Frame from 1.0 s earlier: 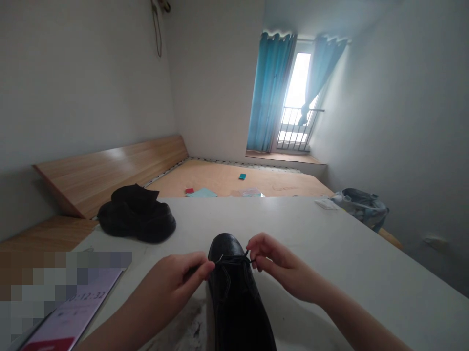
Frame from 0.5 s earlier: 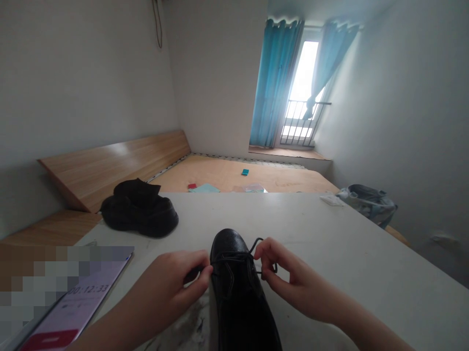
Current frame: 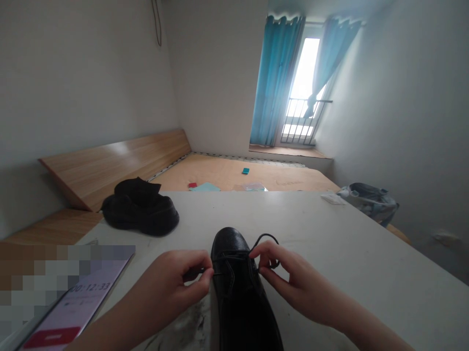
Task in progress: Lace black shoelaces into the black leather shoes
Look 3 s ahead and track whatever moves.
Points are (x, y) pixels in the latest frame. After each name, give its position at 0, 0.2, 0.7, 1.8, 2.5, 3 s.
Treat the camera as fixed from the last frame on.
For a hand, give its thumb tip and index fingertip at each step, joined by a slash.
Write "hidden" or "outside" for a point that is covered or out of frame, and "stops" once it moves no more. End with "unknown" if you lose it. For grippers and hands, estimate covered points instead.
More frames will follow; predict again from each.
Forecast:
black leather shoe: (243, 291) (243, 290) (244, 291) (248, 308) (253, 323) (249, 312)
black shoelace: (247, 254) (250, 253) (252, 252) (241, 261) (240, 258) (245, 236)
left hand: (212, 273)/(204, 289) (217, 271)/(211, 285) (220, 269)/(233, 267) (220, 283)/(223, 288) (237, 242)/(233, 249) (246, 216)/(247, 222)
right hand: (263, 268)/(251, 262) (264, 269)/(249, 269) (264, 268)/(246, 268) (264, 277)/(251, 273) (254, 252)/(253, 260) (240, 209)/(253, 211)

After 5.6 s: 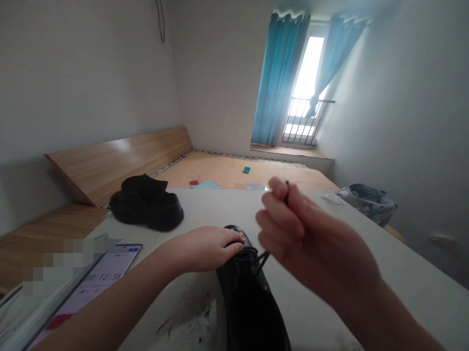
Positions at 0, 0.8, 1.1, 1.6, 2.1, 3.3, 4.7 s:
black shoelace: (262, 257) (252, 213) (247, 213) (241, 224) (241, 231) (244, 236) (245, 258)
left hand: (244, 245)/(244, 253) (256, 220)/(261, 243) (249, 213)/(253, 233) (241, 199)/(240, 215) (244, 206)/(244, 230) (240, 231)/(237, 253) (235, 257)/(230, 283)
right hand: (279, 186)/(284, 206) (268, 171)/(270, 179) (261, 175)/(266, 185) (243, 231)/(243, 237) (251, 247)/(248, 255) (257, 226)/(269, 240) (254, 258)/(263, 264)

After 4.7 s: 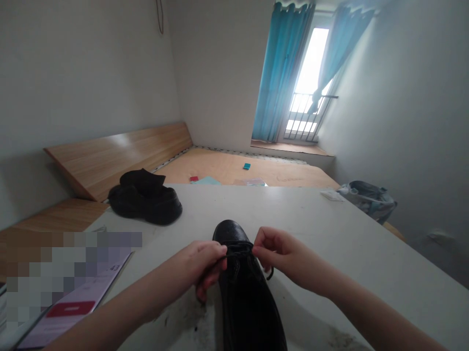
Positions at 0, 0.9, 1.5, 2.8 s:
black shoelace: (240, 251) (248, 253) (255, 254) (251, 251)
left hand: (230, 250)/(225, 274) (216, 267)/(203, 285) (247, 260)/(248, 263) (239, 254)/(234, 263)
right hand: (249, 251)/(257, 257) (277, 254)/(261, 251) (246, 262)/(247, 273) (256, 257)/(258, 265)

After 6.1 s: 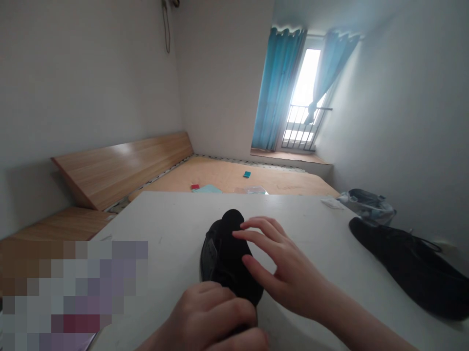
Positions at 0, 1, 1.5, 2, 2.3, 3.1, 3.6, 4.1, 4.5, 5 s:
black leather shoe: (218, 271) (224, 298) (225, 296) (225, 291) (226, 292) (226, 292) (226, 292) (228, 298) (228, 299) (230, 287)
black insole: (236, 255) (218, 245) (237, 277) (254, 265) (240, 247) (250, 258) (242, 248) (239, 241) (242, 256) (258, 237)
black shoelace: hidden hidden (209, 240) (243, 205) (306, 215) (278, 262) stops
left hand: (244, 338)/(263, 344) (197, 248)/(207, 236) (203, 238)/(207, 233) (202, 240)/(216, 230) (204, 241)/(221, 236) (206, 244)/(208, 241) (212, 234)/(197, 228) (218, 234)/(220, 251) (220, 240)/(227, 243) (223, 257)/(231, 250)
right hand: (247, 257)/(232, 238) (201, 274)/(213, 263) (212, 244)/(211, 245) (265, 178)/(264, 180) (321, 157)/(324, 162) (241, 234)/(240, 228) (248, 229)/(239, 234) (240, 220)/(230, 226) (219, 250)/(231, 242) (246, 220)/(250, 225)

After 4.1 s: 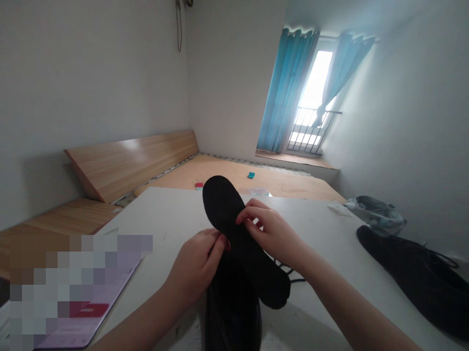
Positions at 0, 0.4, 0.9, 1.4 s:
black leather shoe: (232, 300) (231, 301) (234, 289) (238, 293)
black insole: (245, 243) (248, 258) (266, 240) (304, 307)
left hand: (224, 234)/(226, 252) (227, 240)/(232, 244) (228, 257)/(236, 251) (247, 238)/(247, 243)
right hand: (247, 221)/(237, 227) (226, 251)/(237, 243) (254, 221)/(258, 227) (343, 321)/(330, 330)

